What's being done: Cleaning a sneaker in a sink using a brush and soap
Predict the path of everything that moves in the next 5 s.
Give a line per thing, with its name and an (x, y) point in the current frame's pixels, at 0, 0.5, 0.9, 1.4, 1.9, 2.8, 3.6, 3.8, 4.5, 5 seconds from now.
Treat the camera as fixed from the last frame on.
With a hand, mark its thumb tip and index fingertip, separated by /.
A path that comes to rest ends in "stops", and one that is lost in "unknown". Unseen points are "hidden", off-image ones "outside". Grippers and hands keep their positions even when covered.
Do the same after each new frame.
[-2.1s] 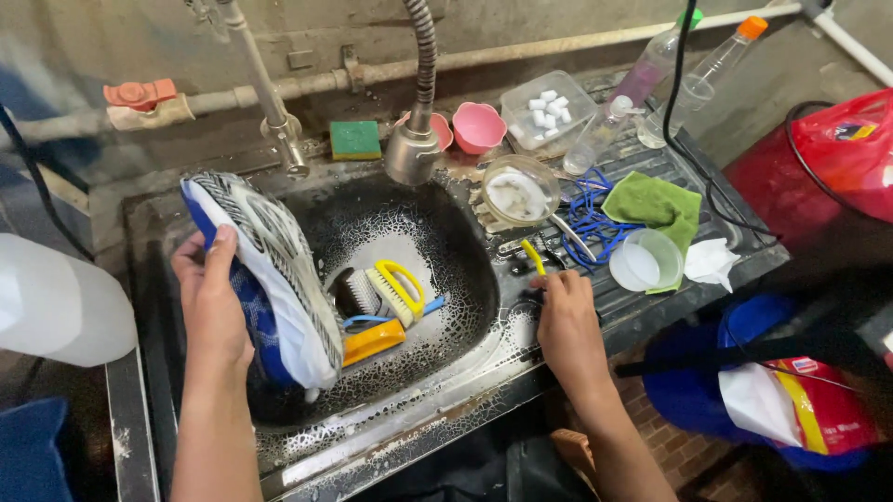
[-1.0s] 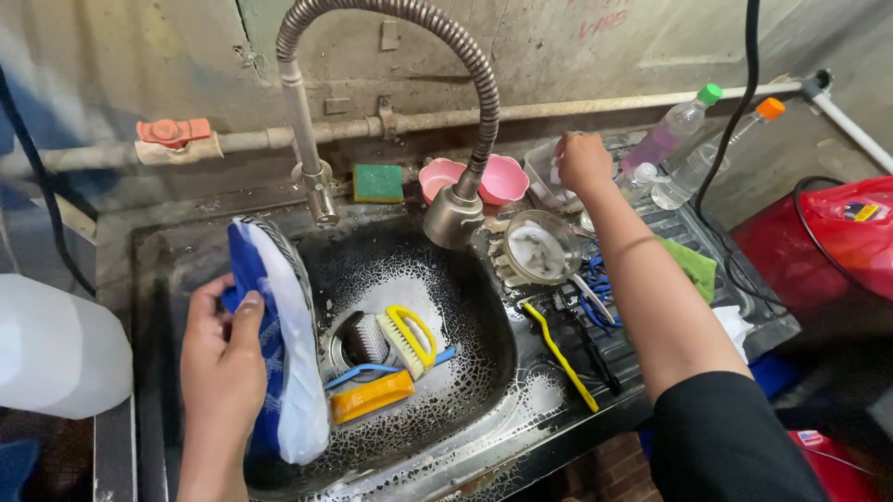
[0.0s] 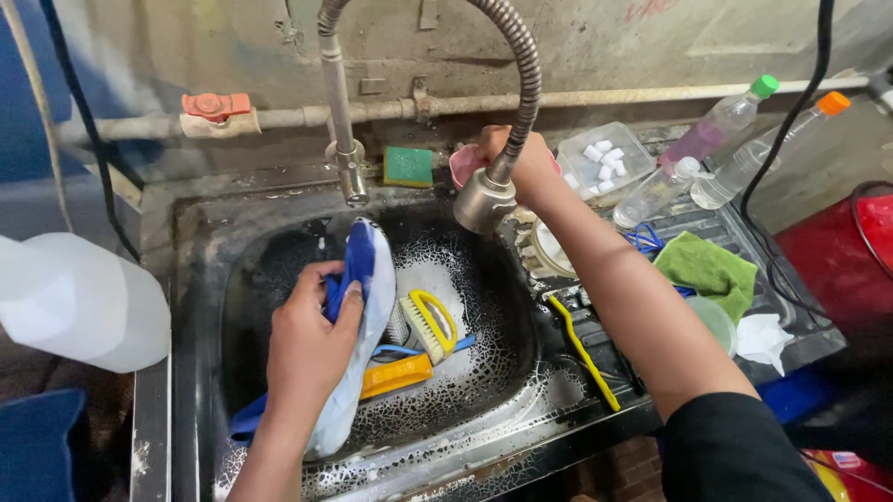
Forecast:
blue and white sneaker: (350, 335) (365, 327) (366, 332) (366, 338) (349, 331) (361, 325) (359, 336) (367, 337) (375, 337) (374, 341)
left hand: (354, 293)/(346, 270) (371, 297)/(367, 276) (368, 300)/(367, 281) (373, 299)/(368, 279) (354, 289)/(347, 271) (340, 267)/(328, 263) (340, 273)/(337, 263) (345, 272)/(342, 263) (357, 269)/(350, 261) (360, 271)/(352, 261)
right hand: (482, 163)/(487, 170) (446, 221)/(439, 217) (405, 254)/(406, 256) (392, 291)/(395, 294) (369, 289)/(377, 294) (334, 415)/(333, 421) (365, 381)/(371, 374) (366, 320)/(370, 318) (361, 340)/(369, 338) (354, 343)/(366, 338)

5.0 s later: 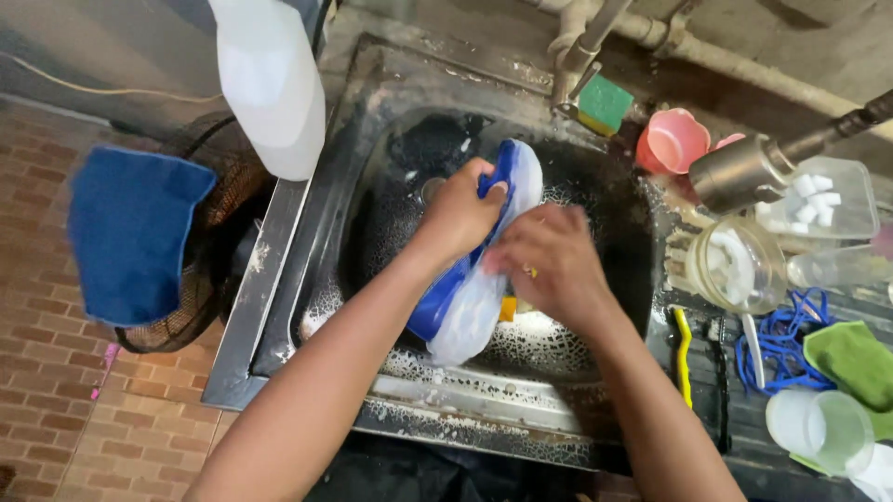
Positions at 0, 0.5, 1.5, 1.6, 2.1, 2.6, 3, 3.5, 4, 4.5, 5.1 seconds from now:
blue and white sneaker: (481, 258) (492, 249) (550, 233) (556, 231) (579, 224) (569, 206) (511, 197) (500, 200) (520, 199) (538, 216) (558, 214)
small white sponge cube: hidden hidden (644, 165) (628, 192) (645, 171) (581, 257) (541, 256) (537, 259) (561, 235) (538, 284) (601, 201)
left hand: (505, 184)/(496, 170) (519, 179)/(514, 166) (557, 223)/(583, 197) (555, 226)/(585, 201) (561, 225)/(589, 204) (551, 195)/(528, 169) (512, 200)/(490, 154) (501, 197)/(479, 154) (515, 208)/(505, 159) (509, 237)/(529, 182) (519, 227)/(522, 165)
right hand: (487, 251)/(497, 253) (534, 207)/(550, 214) (653, 165)/(643, 171) (649, 177)/(640, 183) (657, 174)/(629, 176) (592, 261)/(576, 273) (556, 249)/(559, 254) (539, 263)/(542, 262) (563, 229)/(567, 242) (537, 274)/(537, 279) (610, 192)/(592, 177)

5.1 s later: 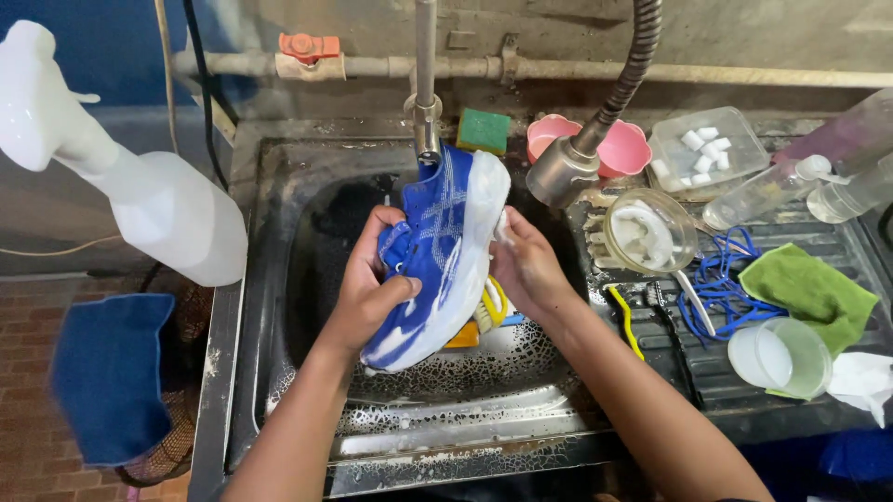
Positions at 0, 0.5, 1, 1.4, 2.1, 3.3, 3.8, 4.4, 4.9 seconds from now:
blue and white sneaker: (444, 258) (424, 258) (421, 286) (422, 286) (421, 285) (401, 266) (401, 268) (401, 268) (426, 272)
small white sponge cube: (502, 227) (511, 213) (479, 238) (454, 259) hidden hidden hidden hidden hidden
left hand: (412, 279)/(400, 227) (419, 228)/(417, 239) (435, 257)/(429, 266) (433, 261)/(428, 271) (430, 253)/(428, 260) (395, 234)/(399, 241) (384, 229)/(391, 236) (383, 229)/(392, 236) (425, 246)/(428, 249)
right hand: (506, 218)/(488, 209) (513, 210)/(509, 214) (449, 266)/(456, 271) (457, 250)/(461, 253) (463, 235)/(471, 241) (414, 296)/(415, 310) (416, 308)/(436, 312) (394, 348)/(401, 346) (470, 234)/(478, 243)

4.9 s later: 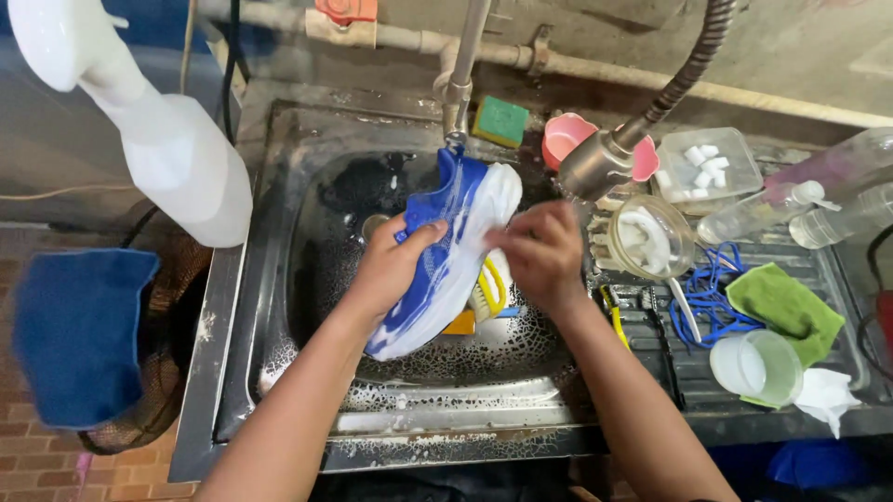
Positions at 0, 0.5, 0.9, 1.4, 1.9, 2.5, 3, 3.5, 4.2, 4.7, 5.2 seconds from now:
blue and white sneaker: (446, 258) (443, 254) (436, 262) (452, 263) (435, 264) (433, 264) (425, 265) (424, 260) (427, 256) (428, 257) (450, 253)
small white sponge cube: hidden hidden hidden (526, 198) (491, 217) hidden hidden hidden hidden hidden (527, 201)
left hand: (449, 232)/(450, 235) (439, 221)/(436, 234) (451, 235)/(444, 247) (450, 254)/(446, 248) (455, 236)/(445, 227) (454, 227)/(443, 218) (428, 214)/(426, 217) (416, 203)/(417, 212) (436, 212)/(427, 214) (429, 211)/(427, 216) (459, 244)/(448, 235)
right hand: (493, 224)/(499, 234) (492, 216)/(493, 228) (468, 243)/(473, 254) (534, 197)/(525, 201) (485, 235)/(485, 241) (485, 243)/(473, 250) (495, 233)/(492, 237) (474, 243)/(488, 251) (423, 309)/(412, 309) (467, 242)/(495, 248) (534, 204)/(528, 205)

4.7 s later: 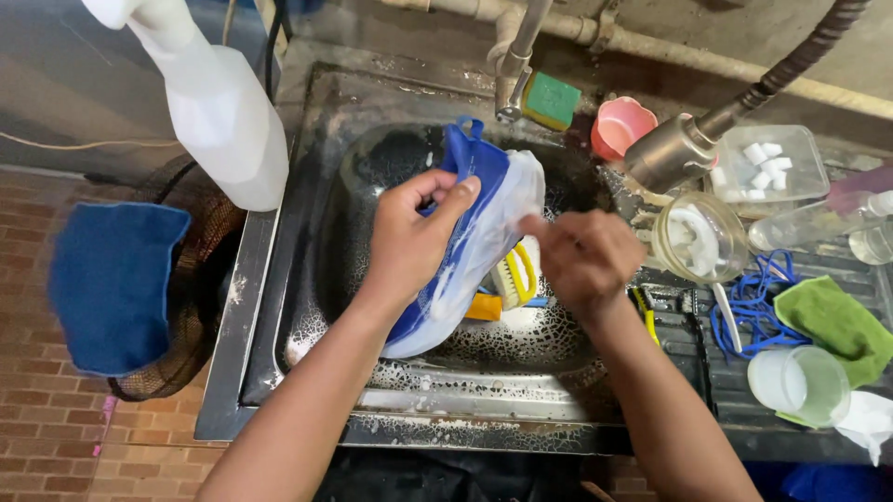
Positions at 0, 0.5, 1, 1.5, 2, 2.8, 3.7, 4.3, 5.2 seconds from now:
blue and white sneaker: (467, 240) (493, 238) (481, 218) (481, 222) (469, 224) (462, 234) (463, 231) (482, 239) (515, 256)
small white sponge cube: hidden (578, 189) (537, 258) (526, 269) (518, 267) (478, 284) (515, 262) (539, 248) (548, 255)
left hand: (474, 191)/(469, 196) (505, 229)/(493, 219) (495, 206)/(486, 214) (495, 199)/(481, 223) (494, 199)/(477, 222) (487, 201)/(466, 233) (493, 200)/(470, 226) (524, 244)/(507, 242) (481, 269)/(470, 263)
right hand: (513, 228)/(541, 236) (586, 192)/(578, 193) (558, 243)/(543, 251) (542, 251)/(550, 263) (527, 253)/(530, 262) (487, 279)/(497, 272) (501, 270)/(531, 278) (539, 244)/(561, 259) (554, 251)/(550, 248)

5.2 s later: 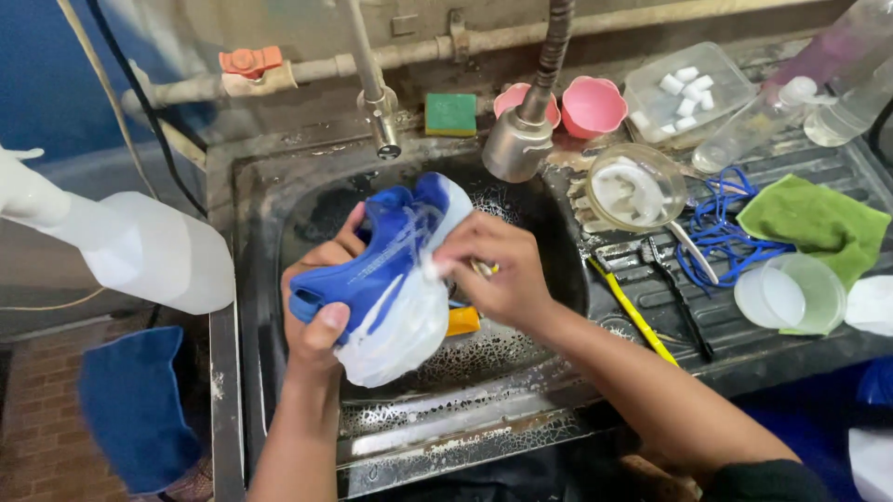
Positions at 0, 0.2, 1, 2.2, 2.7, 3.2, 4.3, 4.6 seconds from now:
blue and white sneaker: (388, 283) (388, 278) (357, 266) (396, 289) (392, 288) (386, 281) (374, 283) (375, 284)
small white sponge cube: (431, 268) (428, 282) (426, 269) hidden hidden hidden (434, 248) hidden
left hand: (345, 310)/(357, 302) (352, 305)/(359, 300) (332, 260)/(344, 267) (401, 245)/(401, 224) (382, 234)/(387, 219) (360, 226)/(378, 227) (381, 243)/(372, 270) (389, 239)/(368, 279)
right hand: (433, 263)/(432, 261) (428, 277)/(427, 276) (433, 271)/(424, 285) (408, 268)/(426, 269) (400, 301)/(397, 305) (410, 271)/(424, 270) (441, 236)/(431, 252) (386, 294)/(426, 296)

